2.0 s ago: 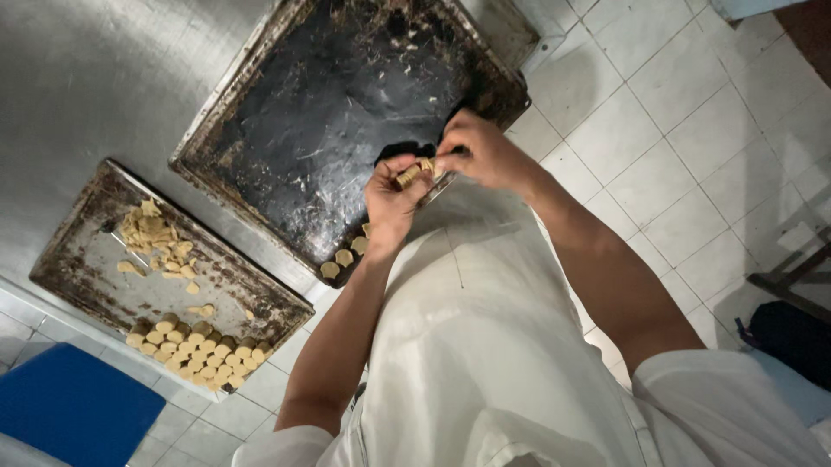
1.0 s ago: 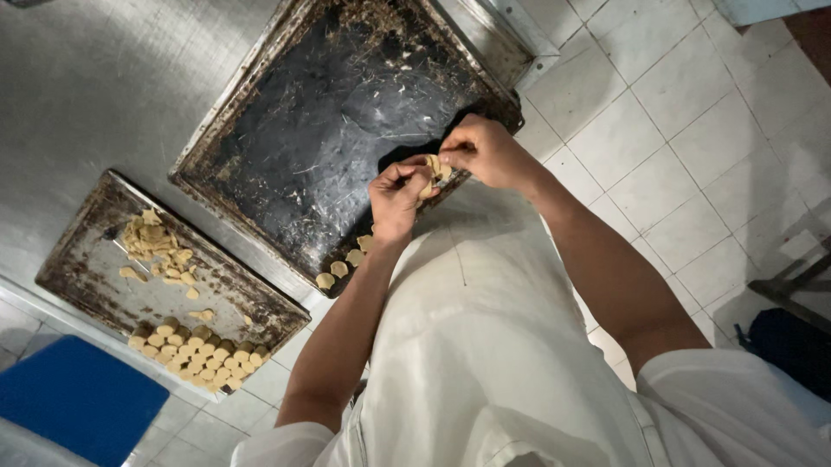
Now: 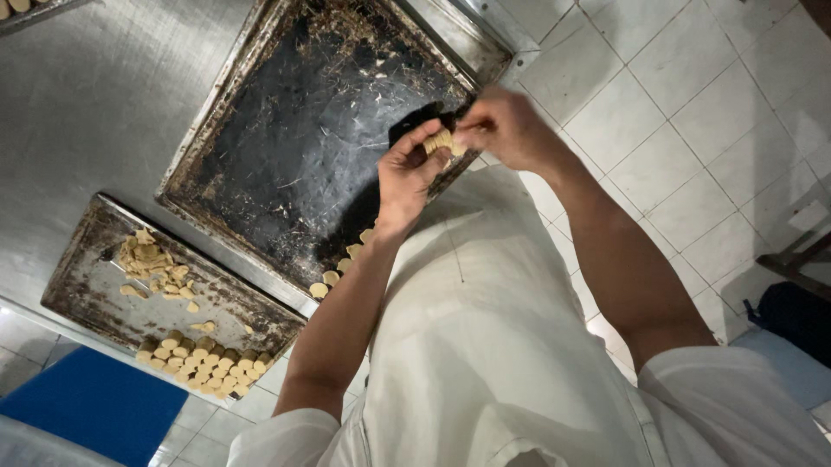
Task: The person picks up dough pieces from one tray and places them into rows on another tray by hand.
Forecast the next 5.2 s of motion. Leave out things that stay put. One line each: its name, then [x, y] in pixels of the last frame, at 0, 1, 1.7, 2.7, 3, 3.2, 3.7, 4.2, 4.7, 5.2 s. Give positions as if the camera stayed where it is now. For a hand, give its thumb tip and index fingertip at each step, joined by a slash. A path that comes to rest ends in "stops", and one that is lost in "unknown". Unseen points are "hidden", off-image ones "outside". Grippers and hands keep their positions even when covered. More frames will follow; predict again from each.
stack of dough slices: [439, 141] [422, 145] [418, 156] [432, 168] [426, 181] [430, 183] [421, 190] [406, 200] [402, 203] [381, 199]
left hand: [444, 155]/[438, 129] [432, 150]/[423, 131] [427, 161]/[418, 144] [440, 170]/[432, 153] [436, 186]/[426, 169] [436, 187]/[427, 172] [429, 195]/[420, 181] [412, 204]/[410, 209] [408, 209]/[408, 210] [386, 209]/[389, 205]
right hand: [459, 137]/[472, 132] [442, 138]/[455, 120] [429, 153]/[432, 140] [439, 160]/[442, 152] [436, 164]/[442, 156] [435, 182]/[438, 171] [427, 182]/[431, 172] [417, 192]/[423, 176] [404, 201]/[408, 189] [393, 198]/[399, 188]

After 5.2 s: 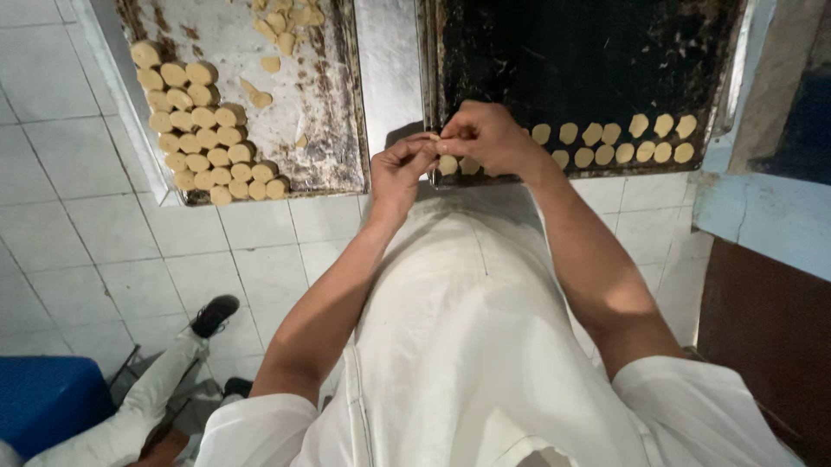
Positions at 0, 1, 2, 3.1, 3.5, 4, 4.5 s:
stack of dough slices: [145, 54] hidden [413, 98] [555, 97] [610, 98] [658, 99] [683, 106]
left hand: [429, 150]/[433, 148] [256, 69]/[216, 49] [441, 130]/[438, 101] [469, 126]/[468, 105] [492, 120]/[493, 100] [511, 115]/[512, 92] [524, 114]/[527, 93]
right hand: [445, 147]/[453, 142] [451, 124]/[453, 84] [474, 129]/[480, 117] [481, 126]/[492, 117] [506, 116]/[513, 114] [523, 108]/[531, 103] [539, 114]/[549, 106]

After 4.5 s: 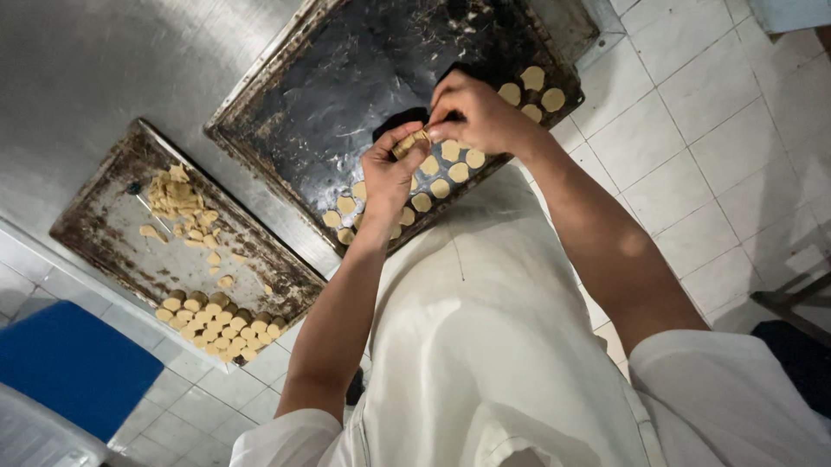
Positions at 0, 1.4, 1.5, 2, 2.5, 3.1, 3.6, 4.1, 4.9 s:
stack of dough slices: [409, 143] [441, 118] [440, 113] [445, 96] [442, 89] [424, 93] [426, 97] [419, 105] [404, 129]
left hand: [425, 144]/[418, 126] [459, 119]/[454, 94] [458, 117]/[453, 92] [464, 100]/[460, 74] [457, 95]/[445, 61] [439, 99]/[426, 73] [436, 104]/[426, 82] [429, 112]/[419, 90] [413, 132]/[403, 115]
right hand: [431, 140]/[435, 127] [463, 109]/[474, 101] [468, 100]/[484, 94] [503, 73]/[515, 70] [471, 78]/[479, 71] [463, 71]/[475, 58] [453, 77]/[460, 64] [444, 99]/[455, 80] [420, 118]/[428, 103]

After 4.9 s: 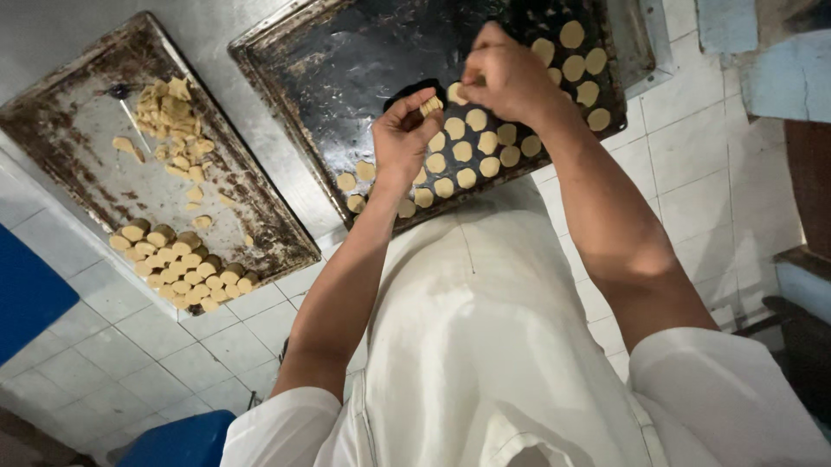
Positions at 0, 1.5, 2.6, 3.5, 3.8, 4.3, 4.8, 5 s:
stack of dough slices: [431, 106] [408, 142] [430, 123] [418, 126] [407, 127] [297, 154] [406, 135] [409, 142]
left hand: [440, 112]/[434, 91] [414, 151]/[397, 130] [426, 128]/[430, 122] [417, 137]/[422, 134] [398, 143]/[403, 139] [307, 158]/[294, 153] [414, 150]/[410, 146] [414, 154]/[414, 151]
right hand: [452, 100]/[464, 86] [419, 141]/[423, 127] [437, 119]/[439, 114] [441, 114]/[456, 103] [437, 100]/[445, 97] [416, 115]/[402, 91] [412, 139]/[420, 135] [413, 145]/[421, 145]

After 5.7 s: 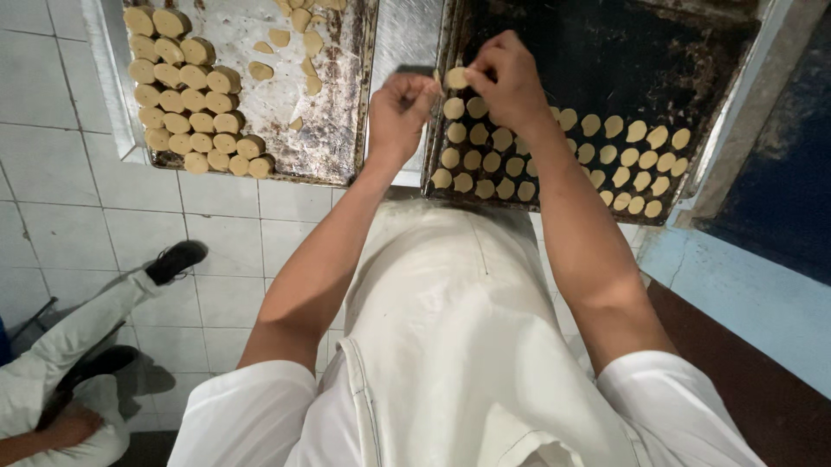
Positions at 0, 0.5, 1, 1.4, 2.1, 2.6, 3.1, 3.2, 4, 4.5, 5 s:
stack of dough slices: [436, 80] [472, 69] hidden hidden hidden hidden hidden hidden hidden hidden hidden
stack of dough slices: [196, 51] [196, 51] hidden hidden [287, 42] [434, 62] [426, 57] [423, 53] [483, 53] [534, 34] [584, 41]
left hand: [437, 88]/[438, 90] [462, 81]/[470, 73] [269, 81]/[256, 72] [273, 77]/[260, 58] [307, 67]/[300, 27] [440, 81]/[440, 54] [426, 70]/[423, 46] [426, 68]/[424, 42] [468, 69]/[470, 44] [503, 56]/[509, 28] [538, 57]/[543, 24]
right hand: [459, 74]/[474, 74] [502, 66]/[521, 71] [512, 51]/[533, 49] [519, 42]/[535, 41] [475, 60]/[485, 54] [446, 71]/[450, 72] [444, 67]/[452, 66] [449, 68]/[463, 67] [480, 59]/[496, 55] [521, 56]/[536, 55] [552, 56]/[567, 50]

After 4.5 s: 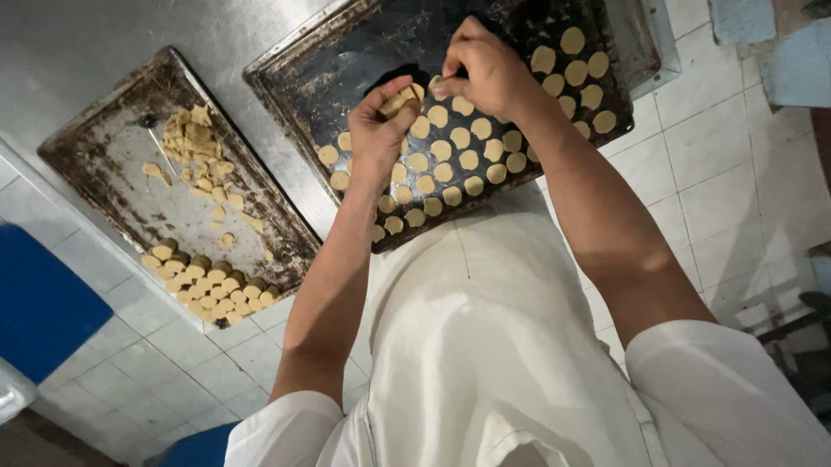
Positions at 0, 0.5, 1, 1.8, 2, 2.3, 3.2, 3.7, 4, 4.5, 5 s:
stack of dough slices: [400, 100] [434, 78] [473, 61] [517, 35] [532, 29] [554, 28] [508, 14] [486, 32] [477, 42] [467, 62] [453, 72]
left hand: [417, 106]/[410, 83] [445, 86]/[432, 62] [467, 71]/[460, 73] [505, 42]/[509, 43] [516, 34]/[523, 30] [539, 25]/[544, 23] [511, 24]/outside [494, 42]/[486, 15] [485, 50]/[478, 25] [474, 70]/[468, 45] [458, 81]/[452, 62]
right hand: [437, 92]/[449, 81] [455, 78]/[465, 64] [479, 58]/[491, 46] [537, 31]/[548, 27] [548, 28]/[555, 25] [566, 19]/[579, 14] [523, 7]/[528, 5] [504, 25]/[512, 11] [492, 36]/[508, 20] [479, 59]/[490, 42] [463, 72]/[470, 52]

